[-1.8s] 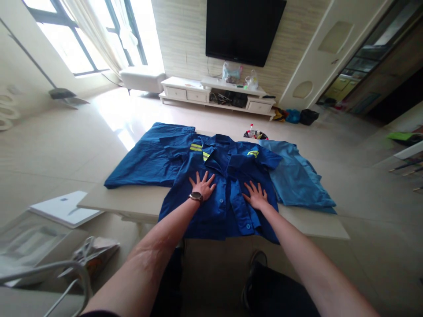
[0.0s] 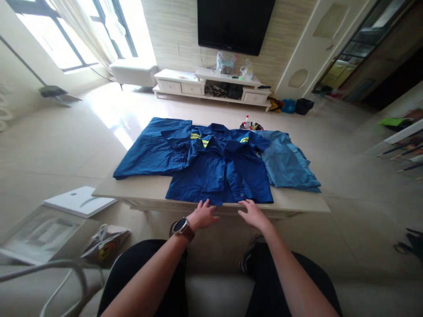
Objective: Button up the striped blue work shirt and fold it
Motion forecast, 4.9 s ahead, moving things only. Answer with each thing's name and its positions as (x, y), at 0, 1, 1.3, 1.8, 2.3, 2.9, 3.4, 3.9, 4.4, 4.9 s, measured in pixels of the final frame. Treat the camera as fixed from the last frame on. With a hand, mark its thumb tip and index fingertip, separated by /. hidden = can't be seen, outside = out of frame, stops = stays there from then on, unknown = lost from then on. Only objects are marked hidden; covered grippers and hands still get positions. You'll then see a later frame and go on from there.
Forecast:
right hand: (239, 208)/(238, 201) (235, 193)/(232, 190) (233, 194)/(229, 191) (233, 195)/(229, 191) (232, 195)/(227, 193) (228, 196)/(224, 196) (226, 197)/(223, 197) (227, 196)/(224, 192) (226, 197)/(224, 194) (225, 197)/(226, 195)

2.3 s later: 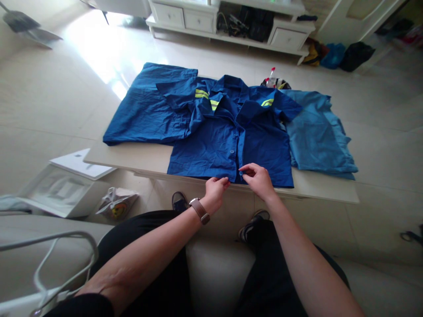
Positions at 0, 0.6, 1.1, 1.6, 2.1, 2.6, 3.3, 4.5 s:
blue work shirt with yellow stripes: (231, 129) (232, 130) (231, 130) (231, 129) (232, 129) (232, 128) (231, 129) (233, 145)
left hand: (230, 177)/(224, 179) (233, 177)/(229, 178) (235, 178)/(232, 180) (235, 179)/(232, 180) (235, 179)/(234, 181) (235, 179)/(237, 180) (237, 180)/(233, 181) (232, 210)/(230, 209)
right hand: (244, 175)/(238, 171) (239, 176)/(234, 174) (237, 177)/(233, 175) (238, 175)/(234, 170) (237, 176)/(234, 173) (235, 177)/(237, 174) (236, 174)/(238, 172) (244, 177)/(240, 172)

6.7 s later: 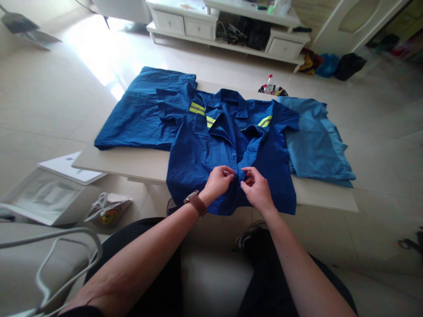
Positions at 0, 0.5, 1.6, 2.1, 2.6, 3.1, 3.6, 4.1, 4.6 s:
right hand: (242, 182)/(240, 172) (240, 181)/(237, 174) (245, 178)/(239, 173) (243, 179)/(238, 173) (241, 178)/(237, 174) (244, 179)/(238, 174) (243, 178)/(239, 175) (248, 179)/(243, 179) (245, 181)/(242, 183)

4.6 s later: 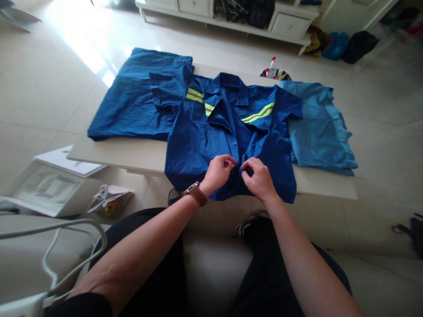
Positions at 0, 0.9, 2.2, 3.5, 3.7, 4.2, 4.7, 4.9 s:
left hand: (233, 165)/(237, 165) (235, 166)/(238, 164) (237, 164)/(233, 161) (239, 168)/(234, 158) (238, 171)/(236, 159) (234, 176)/(240, 165) (231, 187)/(240, 178) (229, 188)/(239, 181)
right hand: (246, 171)/(242, 173) (240, 167)/(239, 164) (239, 165)/(238, 167) (243, 163)/(244, 166) (244, 163)/(244, 167) (242, 163)/(244, 168) (246, 163)/(246, 159) (248, 164)/(248, 163)

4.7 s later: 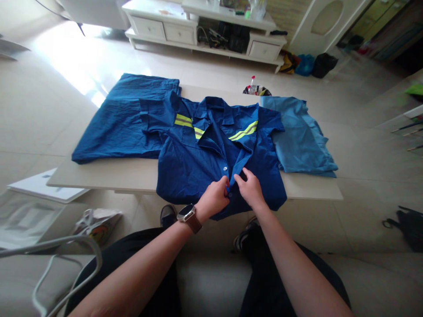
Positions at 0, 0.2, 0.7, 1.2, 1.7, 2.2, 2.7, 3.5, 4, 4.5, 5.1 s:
blue work shirt with yellow stripes: (219, 157) (219, 157) (218, 152) (218, 151) (220, 149) stops
left hand: (224, 199)/(231, 189) (221, 200)/(230, 193) (221, 186)/(225, 183) (222, 177)/(223, 174) (224, 170)/(228, 169) (226, 169)/(232, 170) (224, 169)/(229, 166) (224, 170)/(231, 165) (226, 169)/(231, 161) (231, 164)/(224, 159) (231, 168)/(228, 159)
right hand: (235, 174)/(236, 170) (238, 175)/(238, 173) (239, 175)/(239, 177) (238, 174)/(237, 179) (236, 171)/(235, 175) (234, 172)/(233, 176) (234, 168)/(230, 170) (233, 171)/(230, 172) (232, 170)/(230, 171) (232, 168)/(230, 166) (232, 166)/(232, 168)

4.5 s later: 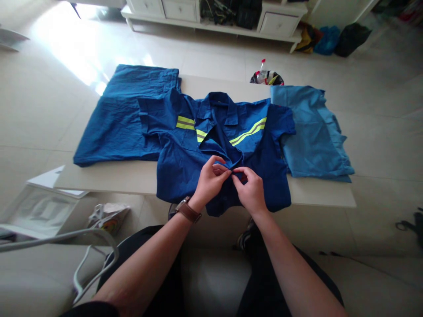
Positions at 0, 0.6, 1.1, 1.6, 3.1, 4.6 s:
left hand: (232, 171)/(225, 165) (232, 176)/(229, 166) (233, 180)/(230, 169) (228, 191)/(232, 188) (221, 181)/(224, 171) (233, 177)/(231, 177)
right hand: (234, 175)/(232, 173) (233, 173)/(234, 174) (235, 173)/(237, 175) (240, 172)/(250, 165) (247, 175)/(240, 162) (243, 177)/(232, 166)

